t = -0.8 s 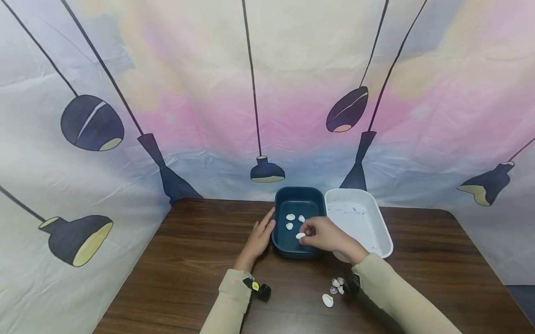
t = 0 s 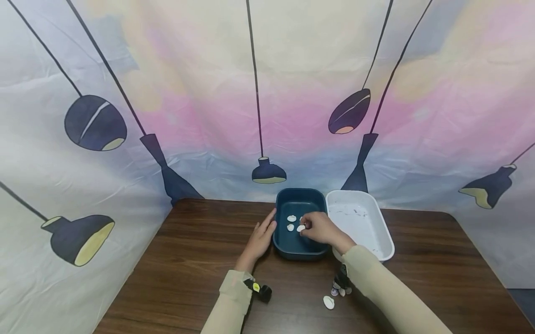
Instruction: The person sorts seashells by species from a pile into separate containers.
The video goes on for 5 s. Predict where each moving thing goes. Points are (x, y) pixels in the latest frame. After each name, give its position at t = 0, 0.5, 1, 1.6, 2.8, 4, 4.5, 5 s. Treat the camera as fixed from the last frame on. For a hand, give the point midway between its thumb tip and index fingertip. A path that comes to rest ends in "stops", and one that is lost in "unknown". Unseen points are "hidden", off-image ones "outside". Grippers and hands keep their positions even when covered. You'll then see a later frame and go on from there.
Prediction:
right hand: (294, 231) (291, 229) (291, 228) (291, 228) (311, 258) (318, 298) (320, 307) (321, 309)

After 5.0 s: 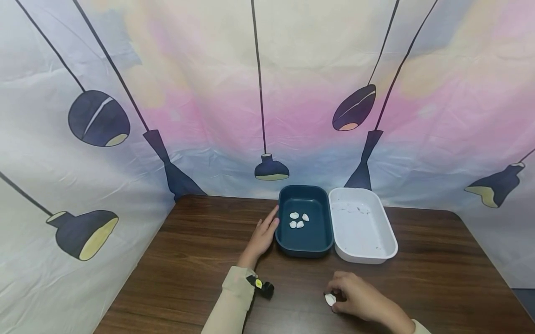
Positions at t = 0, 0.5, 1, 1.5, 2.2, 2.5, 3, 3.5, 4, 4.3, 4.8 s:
large white oval seashell: (330, 300) (328, 297) (331, 276) (332, 255) (322, 235) (316, 232) (311, 230) (310, 228) stops
right hand: (323, 307) (320, 303) (323, 281) (323, 259) (313, 237) (307, 234) (302, 232) (302, 229) (301, 226) (301, 227) (307, 229)

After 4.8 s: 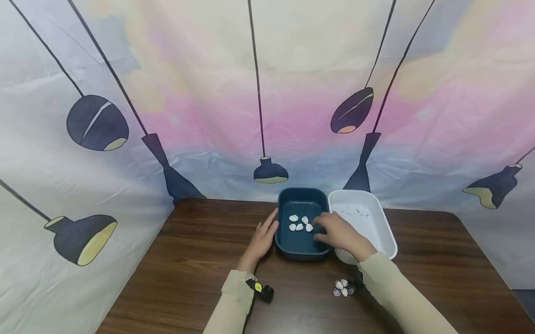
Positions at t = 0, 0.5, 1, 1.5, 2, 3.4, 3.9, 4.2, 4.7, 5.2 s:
small purple seashell: (350, 290) (350, 290) (350, 290) (350, 290) (350, 290) (352, 289) (351, 282) (356, 271) (357, 248) (349, 233)
right hand: (307, 232) (325, 239) (335, 253) (339, 270) (341, 285) (345, 295) (344, 286) (347, 274) (348, 251) (342, 235)

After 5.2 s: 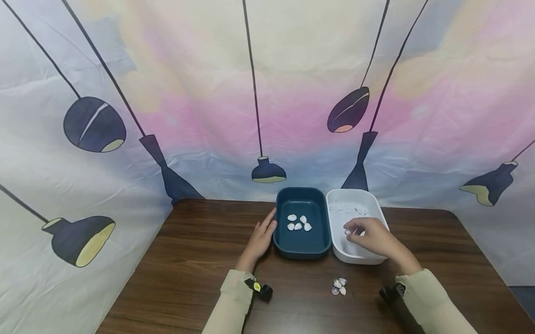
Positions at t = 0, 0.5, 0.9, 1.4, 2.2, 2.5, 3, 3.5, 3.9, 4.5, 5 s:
small purple seashell: (347, 232) (343, 225) stops
right hand: (340, 234) (336, 227) (335, 223) (335, 223) (338, 225) (339, 225) (342, 233) (341, 256) (339, 276) (337, 283) (336, 285)

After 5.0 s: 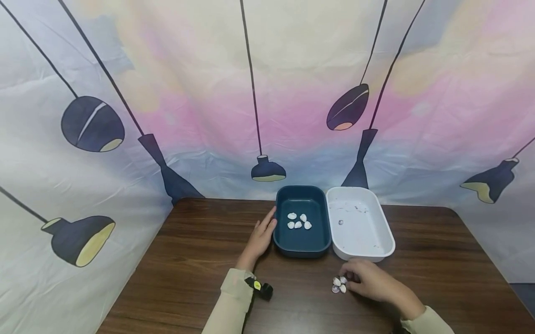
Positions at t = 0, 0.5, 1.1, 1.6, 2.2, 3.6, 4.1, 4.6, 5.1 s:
small purple and white seashell: (344, 280) (344, 278) (345, 265) (349, 251) (348, 237) (348, 223) stops
right hand: (336, 284) (338, 283) (340, 270) (343, 256) (342, 241) (343, 225) (343, 225) (343, 228) (341, 243)

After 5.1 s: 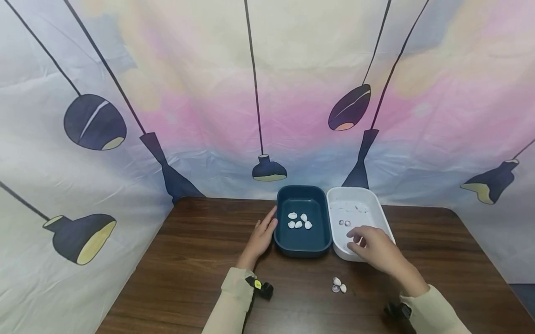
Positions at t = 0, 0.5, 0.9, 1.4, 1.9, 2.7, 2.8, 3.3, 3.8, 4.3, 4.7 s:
small cream seashell: (344, 289) (344, 289) (344, 288) (344, 287) (344, 287) (348, 277) (349, 274) (353, 264) (360, 244) (358, 239) (356, 232)
right hand: (342, 243) (338, 268) (334, 286) (337, 293) (338, 293) (342, 281) (342, 279) (346, 267) (353, 249) (351, 243) (349, 235)

